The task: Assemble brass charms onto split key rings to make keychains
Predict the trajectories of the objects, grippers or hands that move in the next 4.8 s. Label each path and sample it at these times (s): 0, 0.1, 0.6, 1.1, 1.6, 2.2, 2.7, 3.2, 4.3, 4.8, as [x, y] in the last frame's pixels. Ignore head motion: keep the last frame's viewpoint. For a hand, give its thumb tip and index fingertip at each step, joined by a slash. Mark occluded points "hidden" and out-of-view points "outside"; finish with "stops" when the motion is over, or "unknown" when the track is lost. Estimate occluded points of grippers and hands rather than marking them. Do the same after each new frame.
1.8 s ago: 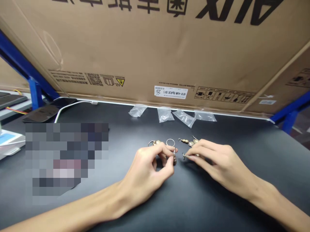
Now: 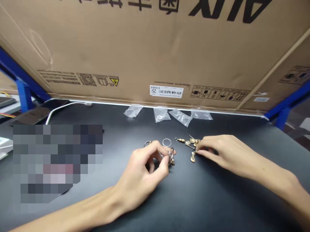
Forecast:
split key ring with brass charms: [171, 157] [171, 157] [171, 158] [176, 162] [176, 159] [176, 167] [177, 167] [173, 163] [187, 165] [187, 165]
split key ring with brass charms: hidden hidden hidden [162, 150] [162, 150] [162, 150] [162, 150] [162, 150] [162, 150] [178, 163]
flat brass charm: [193, 157] [193, 157] [191, 156] [181, 160] [179, 157] hidden hidden hidden hidden hidden
left hand: [167, 158]/[168, 163] [167, 159]/[167, 164] [168, 158]/[168, 162] [168, 167]/[171, 171] [168, 166]/[171, 170] [171, 163]/[177, 160] [168, 162]/[173, 161] [165, 159]/[163, 166] [161, 158]/[161, 161] [172, 167]/[177, 171]
right hand: [200, 151]/[196, 154] [199, 151]/[196, 155] [197, 155]/[195, 160] [186, 161]/[183, 165] [187, 161]/[182, 162] [190, 164]/[185, 165] [190, 166]/[186, 166] [191, 167]/[184, 167] [197, 148]/[190, 146] [188, 158]/[181, 159]

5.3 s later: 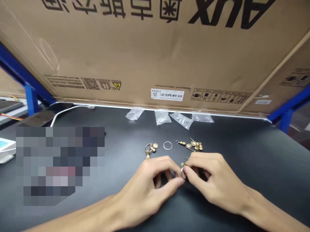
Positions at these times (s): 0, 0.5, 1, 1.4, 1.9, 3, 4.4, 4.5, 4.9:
split key ring with brass charms: [183, 170] [184, 170] [180, 172] [179, 175] [178, 176] [175, 167] [172, 162] [172, 162] [176, 166]
left hand: [180, 178]/[182, 183] [182, 176]/[187, 184] [175, 179]/[178, 187] [173, 177]/[177, 182] [172, 178]/[177, 183] [170, 173]/[171, 181] [167, 164]/[172, 167] [167, 164]/[172, 167] [171, 171]/[174, 174]
right hand: [186, 168]/[188, 179] [187, 166]/[184, 177] [187, 167]/[181, 167] [214, 153]/[212, 151] [206, 154]/[204, 157] [188, 174]/[182, 174] [190, 151]/[187, 153] [189, 156]/[185, 157] [186, 165]/[182, 166]

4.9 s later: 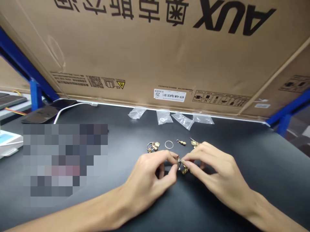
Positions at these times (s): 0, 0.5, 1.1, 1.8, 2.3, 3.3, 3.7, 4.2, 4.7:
brass gourd charm: [182, 142] [182, 142] [182, 142] [183, 152] [189, 154] [184, 163] hidden hidden hidden
left hand: [174, 168]/[177, 171] [171, 168]/[174, 173] [172, 163]/[173, 169] [171, 159]/[172, 164] [177, 156]/[172, 165] [175, 171]/[176, 176] [173, 169]/[176, 174] [175, 171]/[178, 176] [174, 173]/[181, 178]
right hand: [188, 163]/[184, 163] [188, 165]/[183, 166] [183, 169]/[182, 161] [189, 154]/[184, 152] [189, 153]/[189, 154] [186, 163]/[182, 166] [184, 165]/[181, 170] [183, 167]/[182, 174] [184, 172]/[187, 178]

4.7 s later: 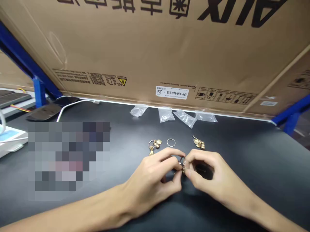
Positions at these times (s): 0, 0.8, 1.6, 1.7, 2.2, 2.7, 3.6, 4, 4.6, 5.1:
split key ring with brass charms: [183, 166] [184, 164] [180, 157] [182, 161] [184, 156] [182, 146] stops
split key ring with brass charms: [171, 142] [171, 142] [171, 142] [171, 142] [171, 142] [171, 144] [190, 162] [190, 162] [183, 166] [184, 163]
left hand: [175, 170]/[182, 175] [176, 169]/[181, 175] [178, 154]/[174, 160] [179, 156]/[176, 165] [173, 157]/[182, 151] [169, 150]/[170, 153] [184, 167]/[191, 172] [184, 170]/[191, 176] [176, 167]/[183, 170] [177, 168]/[182, 172]
right hand: [186, 169]/[188, 175] [186, 173]/[191, 179] [193, 159]/[191, 160] [192, 157]/[189, 157] [196, 152]/[192, 151] [198, 145]/[191, 142] [193, 155]/[189, 157] [192, 157]/[189, 162] [203, 139]/[205, 142] [206, 145]/[204, 146]

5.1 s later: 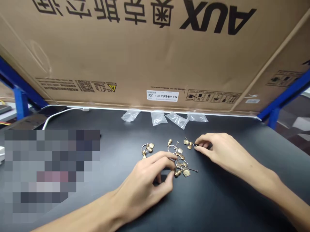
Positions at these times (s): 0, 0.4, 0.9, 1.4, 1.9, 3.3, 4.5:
split key ring with brass charms: [175, 167] [173, 166] [173, 163] [172, 164] [171, 166] [172, 164] [169, 162]
left hand: [169, 173]/[174, 176] [169, 170]/[174, 173] [168, 167]/[171, 171] [166, 166]/[167, 171] [165, 168]/[168, 172] [167, 168]/[169, 171] [164, 164]/[167, 168]
right hand: [198, 146]/[196, 147] [188, 149]/[188, 155] [181, 163]/[176, 166] [190, 154]/[185, 154] [193, 142]/[192, 145] [185, 164]/[180, 163] [192, 144]/[190, 145]

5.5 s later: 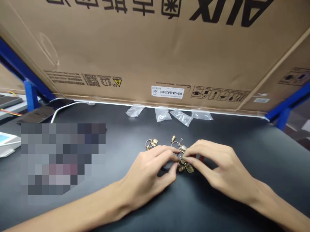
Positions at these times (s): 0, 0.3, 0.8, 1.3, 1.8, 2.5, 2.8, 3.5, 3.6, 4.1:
split key ring with brass charms: [180, 159] [180, 160] [179, 166] [176, 162] [176, 160] [176, 155] [177, 154] [202, 154] [202, 154] [202, 150]
left hand: [172, 164]/[178, 167] [174, 166]/[179, 168] [174, 159]/[177, 160] [169, 155]/[171, 157] [169, 154]/[167, 162] [172, 152]/[169, 163] [171, 151]/[169, 160] [148, 127]/[154, 134] [149, 128]/[155, 135] [157, 136]/[160, 133]
right hand: [191, 160]/[186, 163] [190, 162]/[185, 164] [193, 164]/[187, 165] [193, 163]/[186, 162] [193, 162]/[185, 165] [187, 166]/[181, 167] [187, 164]/[186, 160] [199, 146]/[204, 158] [198, 147]/[200, 156] [203, 134]/[200, 135]

